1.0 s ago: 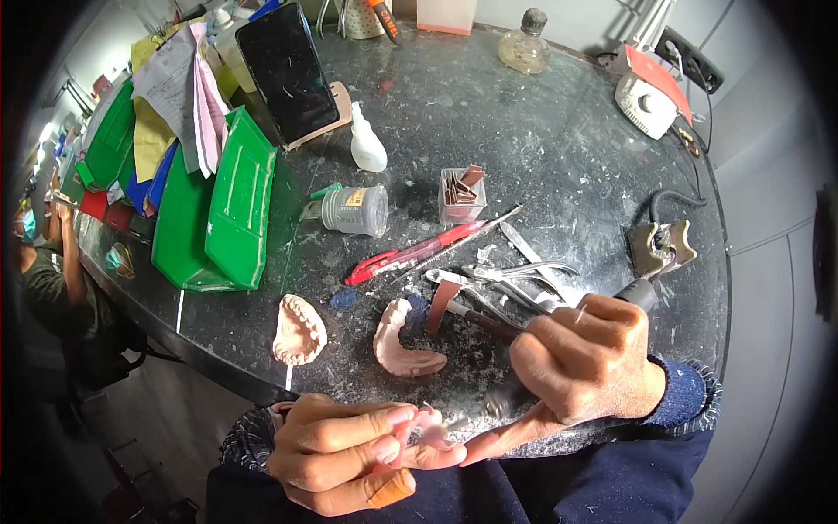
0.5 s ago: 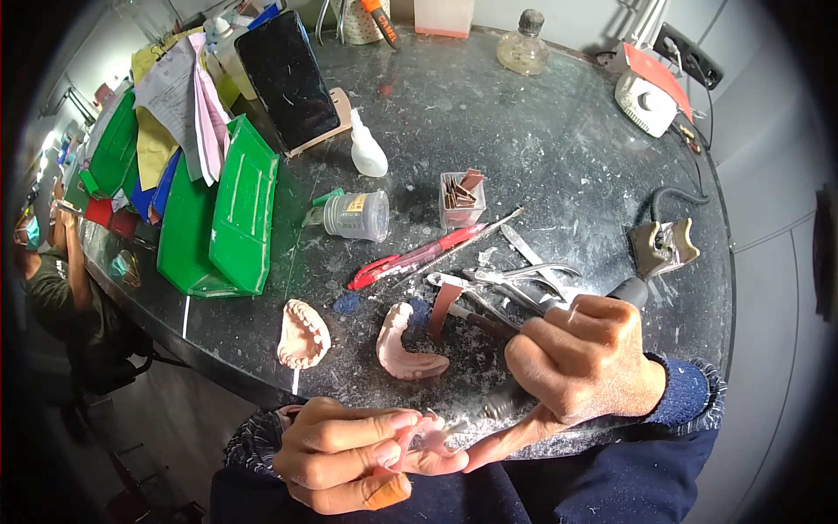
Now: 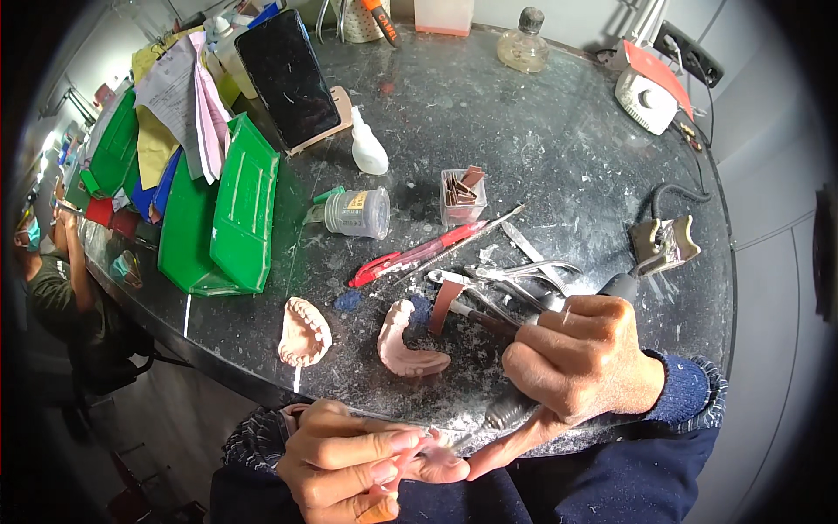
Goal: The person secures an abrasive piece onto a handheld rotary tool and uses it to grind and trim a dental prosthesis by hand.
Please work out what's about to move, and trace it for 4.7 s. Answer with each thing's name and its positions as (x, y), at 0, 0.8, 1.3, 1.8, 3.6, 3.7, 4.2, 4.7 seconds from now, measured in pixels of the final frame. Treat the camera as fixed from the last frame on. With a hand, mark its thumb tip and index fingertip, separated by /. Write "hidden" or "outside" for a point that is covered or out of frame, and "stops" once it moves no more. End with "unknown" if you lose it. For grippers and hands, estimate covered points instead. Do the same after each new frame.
pink denture: (414, 453) (414, 465) (425, 441) (431, 411) (446, 443) (447, 443) (440, 459) (456, 457)
handheld rotary tool: (542, 376) (542, 386) (539, 377) (541, 361) (552, 370) (552, 369) (556, 374) (560, 370)
left hand: (408, 472)/(372, 466) (423, 487)/(362, 489) (458, 464)/(418, 480) (433, 414)/(452, 436) (448, 485)/(454, 362) (444, 490)/(455, 365) (379, 507)/(452, 366) (463, 514)/(465, 386)
right hand: (476, 453)/(548, 369) (476, 473)/(544, 387) (478, 455)/(540, 369) (479, 432)/(546, 351) (478, 420)/(563, 361) (477, 420)/(564, 360) (477, 428)/(554, 370) (482, 430)/(562, 371)

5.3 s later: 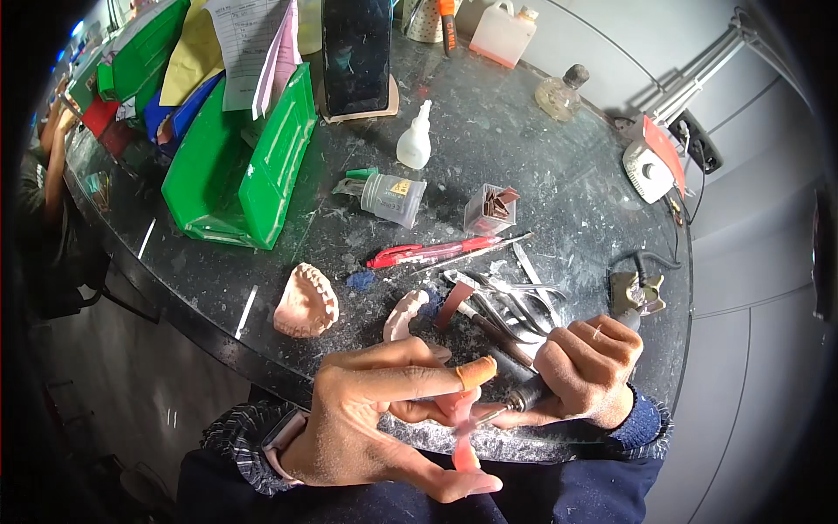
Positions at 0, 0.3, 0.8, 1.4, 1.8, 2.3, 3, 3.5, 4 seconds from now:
pink denture: (462, 428) (461, 424) (464, 426) (465, 430) (465, 433) (451, 457) (448, 449) (457, 446) (449, 456)
left hand: (480, 474)/(479, 364) (478, 467)/(474, 359) (470, 481)/(475, 365) (476, 500)/(467, 371) (458, 515)/(469, 385) (407, 514)/(441, 398) (445, 506)/(446, 394) (442, 506)/(450, 387) (423, 504)/(424, 391)
right hand: (476, 410)/(562, 371) (470, 402)/(564, 368) (474, 412)/(567, 363) (475, 418)/(568, 365) (476, 428)/(567, 373) (479, 437)/(569, 379) (474, 421)/(566, 377) (474, 427)/(564, 380) (478, 434)/(559, 380)

